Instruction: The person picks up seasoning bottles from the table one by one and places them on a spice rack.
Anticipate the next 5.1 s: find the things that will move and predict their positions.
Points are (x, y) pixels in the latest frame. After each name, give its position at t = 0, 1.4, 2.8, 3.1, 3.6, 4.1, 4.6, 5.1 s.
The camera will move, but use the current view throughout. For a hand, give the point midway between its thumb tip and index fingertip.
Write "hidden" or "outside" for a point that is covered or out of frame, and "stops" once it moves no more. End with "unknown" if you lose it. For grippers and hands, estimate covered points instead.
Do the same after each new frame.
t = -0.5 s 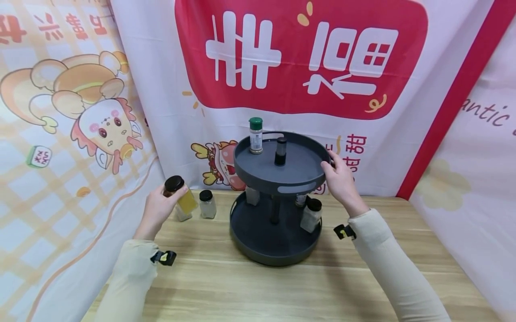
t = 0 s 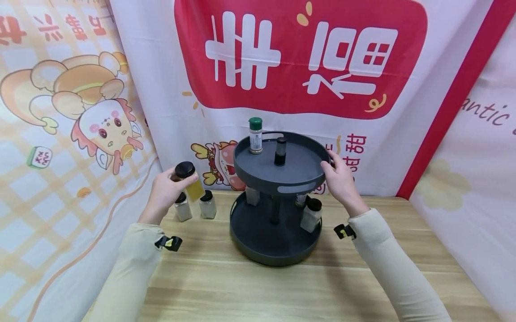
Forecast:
black-capped jar of yellow seasoning: (190, 182) (212, 148) (254, 148) (254, 152) (253, 153) (253, 154) (252, 154) (248, 150)
left hand: (192, 174) (215, 136) (257, 137) (257, 142) (255, 142) (254, 144) (253, 144) (235, 146)

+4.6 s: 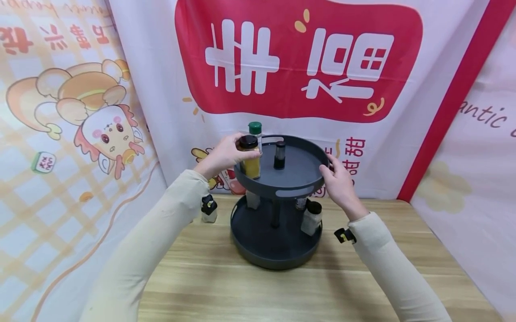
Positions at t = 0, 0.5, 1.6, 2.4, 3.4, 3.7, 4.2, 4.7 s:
left hand: (252, 148) (234, 150) (186, 188) (175, 197) (182, 203) stops

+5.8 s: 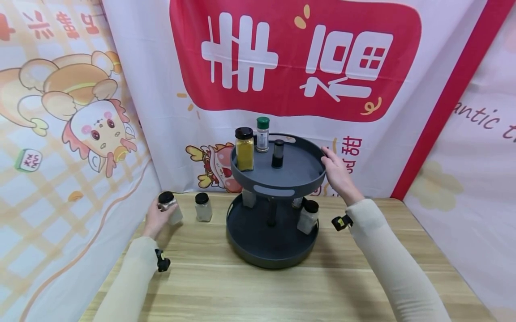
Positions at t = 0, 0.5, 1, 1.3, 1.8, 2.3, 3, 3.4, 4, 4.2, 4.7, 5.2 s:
black-capped jar of white seasoning: (171, 207) (169, 201) (177, 195) (182, 190) (193, 184) (196, 171) (207, 156) (214, 148) (229, 143) (234, 144) (245, 146) (250, 152)
left hand: (169, 201) (166, 195) (177, 188) (181, 182) (192, 174) (197, 164) (208, 146) (216, 138) (230, 134) (236, 135) (247, 139) (251, 146)

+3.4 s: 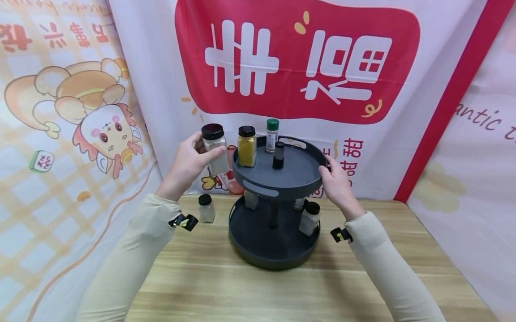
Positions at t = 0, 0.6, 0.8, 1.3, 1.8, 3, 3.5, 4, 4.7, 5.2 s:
black-capped jar of white seasoning: (216, 149) (230, 144) (236, 146) (246, 147) (251, 153) (249, 159) (247, 161) (247, 161) (244, 156) (244, 156)
left hand: (218, 140) (232, 136) (237, 137) (248, 140) (252, 147) (252, 151) (249, 152) (249, 155) (238, 150) (220, 169)

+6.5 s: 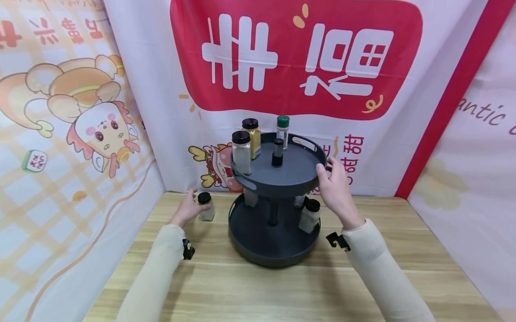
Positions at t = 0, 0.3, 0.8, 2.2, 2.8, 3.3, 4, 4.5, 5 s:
left hand: (200, 196) (200, 197) (200, 200) (205, 204) stops
right hand: (318, 159) (321, 154) (316, 146) (315, 148) (316, 149) (317, 151) stops

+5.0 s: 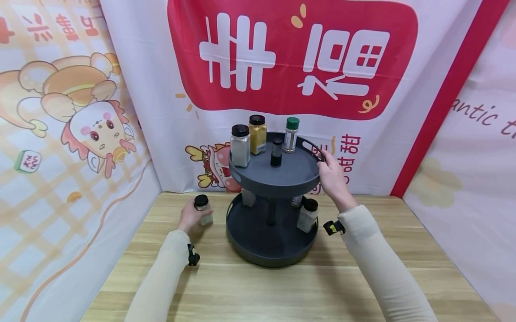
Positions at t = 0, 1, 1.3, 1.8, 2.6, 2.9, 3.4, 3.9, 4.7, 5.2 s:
black-capped jar of off-white seasoning: (204, 210) (203, 202) (206, 196) (207, 181) (215, 157) (217, 154) (220, 144) (233, 145) (241, 145) (244, 151)
left hand: (204, 206) (204, 195) (206, 189) (210, 175) (220, 151) (222, 150) (224, 138) (237, 138) (245, 140) (247, 144)

